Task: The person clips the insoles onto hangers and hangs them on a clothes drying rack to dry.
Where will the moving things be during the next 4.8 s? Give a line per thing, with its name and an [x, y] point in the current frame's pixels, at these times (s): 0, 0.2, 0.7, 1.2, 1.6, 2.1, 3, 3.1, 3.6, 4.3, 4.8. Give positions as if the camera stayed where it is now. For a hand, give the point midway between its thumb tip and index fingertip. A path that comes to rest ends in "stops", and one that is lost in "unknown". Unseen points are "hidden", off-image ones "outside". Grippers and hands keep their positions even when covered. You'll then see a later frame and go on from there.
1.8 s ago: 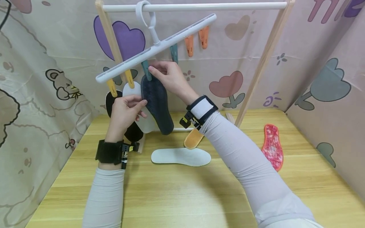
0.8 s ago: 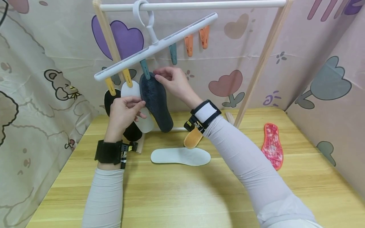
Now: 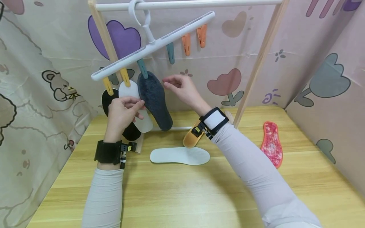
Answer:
left hand: [145, 101] [144, 102] [148, 103] [156, 108] [165, 114] [173, 121] [183, 129] [183, 130] [187, 137] [187, 145] [187, 148]
right hand: [165, 81] [168, 85] [176, 101] [183, 120] [188, 131] [192, 144] [197, 165] [196, 167] [197, 172] stops

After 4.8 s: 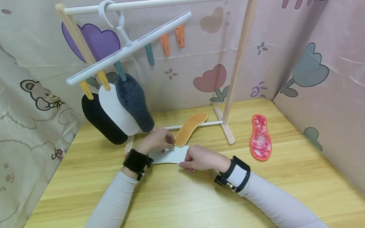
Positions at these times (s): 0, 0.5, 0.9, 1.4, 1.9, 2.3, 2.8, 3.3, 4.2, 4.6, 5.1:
off-white textured insole: [172, 155] [172, 156] [172, 157] [171, 160] [170, 162] [170, 162] [170, 160] [172, 155] [174, 145] [176, 139] [179, 134]
left hand: [176, 148] [177, 150] [177, 152] [178, 154] [180, 154] [178, 155] [178, 152] [177, 147] [177, 138] [176, 133] [175, 129]
right hand: [187, 172] [187, 172] [187, 172] [187, 174] [188, 174] [188, 175] [188, 170] [190, 163] [190, 150] [188, 139] [191, 130]

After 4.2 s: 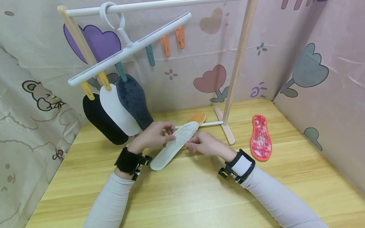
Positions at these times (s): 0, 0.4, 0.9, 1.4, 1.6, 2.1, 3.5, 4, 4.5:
off-white textured insole: [175, 146] [176, 139] [180, 134] [181, 132] [181, 132] [182, 132] [175, 125] [167, 119] [163, 112]
left hand: [177, 138] [177, 133] [176, 130] [175, 130] [176, 130] [176, 131] [167, 124] [160, 118] [155, 111]
right hand: [190, 150] [189, 139] [192, 130] [192, 128] [193, 127] [193, 127] [187, 119] [180, 91] [167, 71]

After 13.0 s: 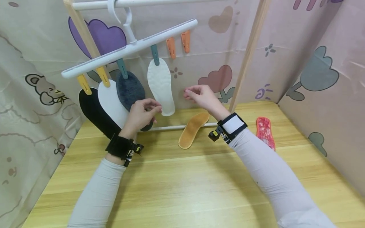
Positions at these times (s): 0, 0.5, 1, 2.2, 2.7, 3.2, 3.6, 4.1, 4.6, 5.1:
left hand: [163, 107] [167, 108] [173, 111] [185, 118] [189, 118] [191, 119] [193, 119] [191, 118] [191, 120] [192, 122]
right hand: [188, 91] [191, 97] [193, 104] [199, 113] [203, 116] [208, 118] [210, 120] [211, 121] [211, 123] [210, 124]

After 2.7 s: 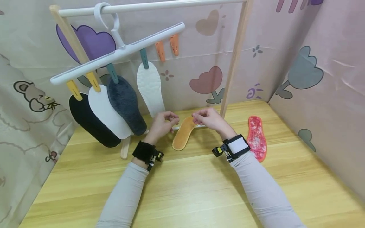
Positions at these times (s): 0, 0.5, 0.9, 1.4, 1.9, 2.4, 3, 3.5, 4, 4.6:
left hand: [181, 120] [184, 120] [185, 120] [184, 119] [184, 121] [184, 123] stops
right hand: [195, 117] [200, 119] [202, 121] [204, 122] [204, 124] [203, 125] [202, 125] [202, 124] [202, 123] [203, 120]

